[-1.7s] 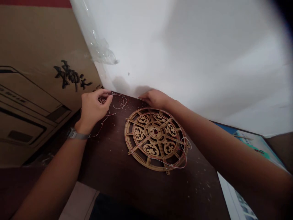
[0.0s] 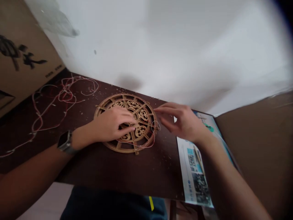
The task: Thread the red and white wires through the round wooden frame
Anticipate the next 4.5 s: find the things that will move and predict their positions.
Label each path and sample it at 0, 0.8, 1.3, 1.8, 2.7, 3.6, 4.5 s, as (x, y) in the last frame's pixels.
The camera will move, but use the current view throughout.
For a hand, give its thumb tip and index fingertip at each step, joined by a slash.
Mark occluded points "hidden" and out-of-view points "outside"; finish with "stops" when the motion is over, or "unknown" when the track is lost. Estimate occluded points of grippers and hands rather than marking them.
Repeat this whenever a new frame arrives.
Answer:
short red and white wire: (147, 145) (145, 145) (143, 138) (140, 138) (138, 135) (140, 137) (144, 135)
left hand: (137, 127)/(138, 126) (139, 134)/(139, 137) (141, 138)/(135, 142) (140, 138)/(136, 142) (135, 129)/(139, 130) (138, 140)/(137, 141) (141, 136)/(139, 139)
right hand: (158, 117)/(151, 114) (150, 144)/(148, 147) (144, 141)/(143, 138) (142, 140)/(139, 141) (138, 141)/(136, 142) (140, 139)/(139, 142) (146, 134)/(147, 136)

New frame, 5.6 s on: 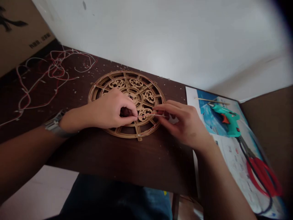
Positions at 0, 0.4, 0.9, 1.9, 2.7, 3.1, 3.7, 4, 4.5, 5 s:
short red and white wire: (149, 115) (154, 110) (155, 110) (153, 110) (138, 121) (137, 123) (136, 124) (134, 126) stops
left hand: (137, 119)/(136, 122) (138, 116)/(135, 118) (137, 115)/(134, 118) (136, 116)/(133, 120) (136, 123)/(132, 126) (135, 123)/(135, 127) (130, 125)/(128, 128) (126, 126)/(124, 131) (130, 128)/(129, 130) (132, 126)/(129, 131)
right hand: (158, 115)/(151, 113) (170, 109)/(164, 105) (172, 110)/(166, 107) (215, 94)/(215, 87) (141, 122)/(137, 123) (141, 123)/(138, 126) (140, 124)/(137, 126) (138, 126)/(135, 128) (137, 126)/(134, 128) (136, 126)/(134, 127)

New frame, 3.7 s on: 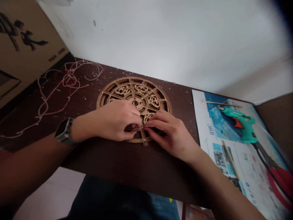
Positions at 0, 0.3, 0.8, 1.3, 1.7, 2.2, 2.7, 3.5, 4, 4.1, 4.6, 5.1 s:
left hand: (136, 129)/(134, 132) (132, 130)/(131, 134) (137, 131)/(135, 134) (138, 130)/(135, 135) (137, 131)/(136, 134) (138, 133)/(135, 132) (138, 136)/(134, 132) (137, 132)/(134, 136) stops
right hand: (147, 128)/(143, 130) (145, 130)/(142, 132) (143, 130)/(141, 132) (142, 130)/(141, 131) (142, 130)/(141, 133) (142, 130)/(141, 133) (142, 131)/(141, 136) (141, 130)/(140, 134) (142, 131)/(140, 134) stops

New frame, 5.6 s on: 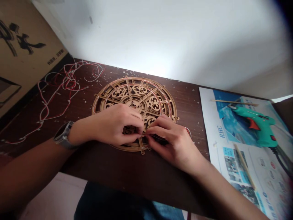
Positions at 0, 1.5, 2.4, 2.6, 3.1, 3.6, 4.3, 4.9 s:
left hand: (142, 134)/(138, 137) (139, 132)/(138, 136) (134, 148)/(143, 137) (134, 147)/(142, 135) (133, 147)/(143, 135) (133, 148)/(142, 136) (137, 142)/(142, 137) (140, 133)/(141, 136)

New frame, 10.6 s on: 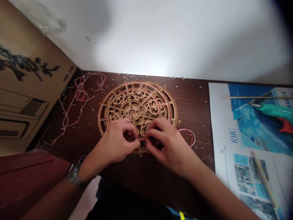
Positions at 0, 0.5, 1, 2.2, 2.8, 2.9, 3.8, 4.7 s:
short red and white wire: (142, 139) (142, 139) (143, 139) (142, 137) (137, 142) (137, 142) (130, 154) (133, 140)
left hand: (135, 139)/(136, 141) (135, 138)/(137, 142) (136, 140)/(139, 142) (138, 137)/(139, 140) (136, 144)/(135, 148) (135, 143)/(134, 148) (127, 156)/(130, 161) (131, 137)/(131, 142)
right hand: (146, 138)/(148, 144) (147, 138)/(148, 143) (147, 137)/(148, 143) (149, 135)/(148, 138) (140, 142)/(136, 142) (139, 143)/(136, 144) (132, 159)/(132, 163) (132, 145)/(133, 141)

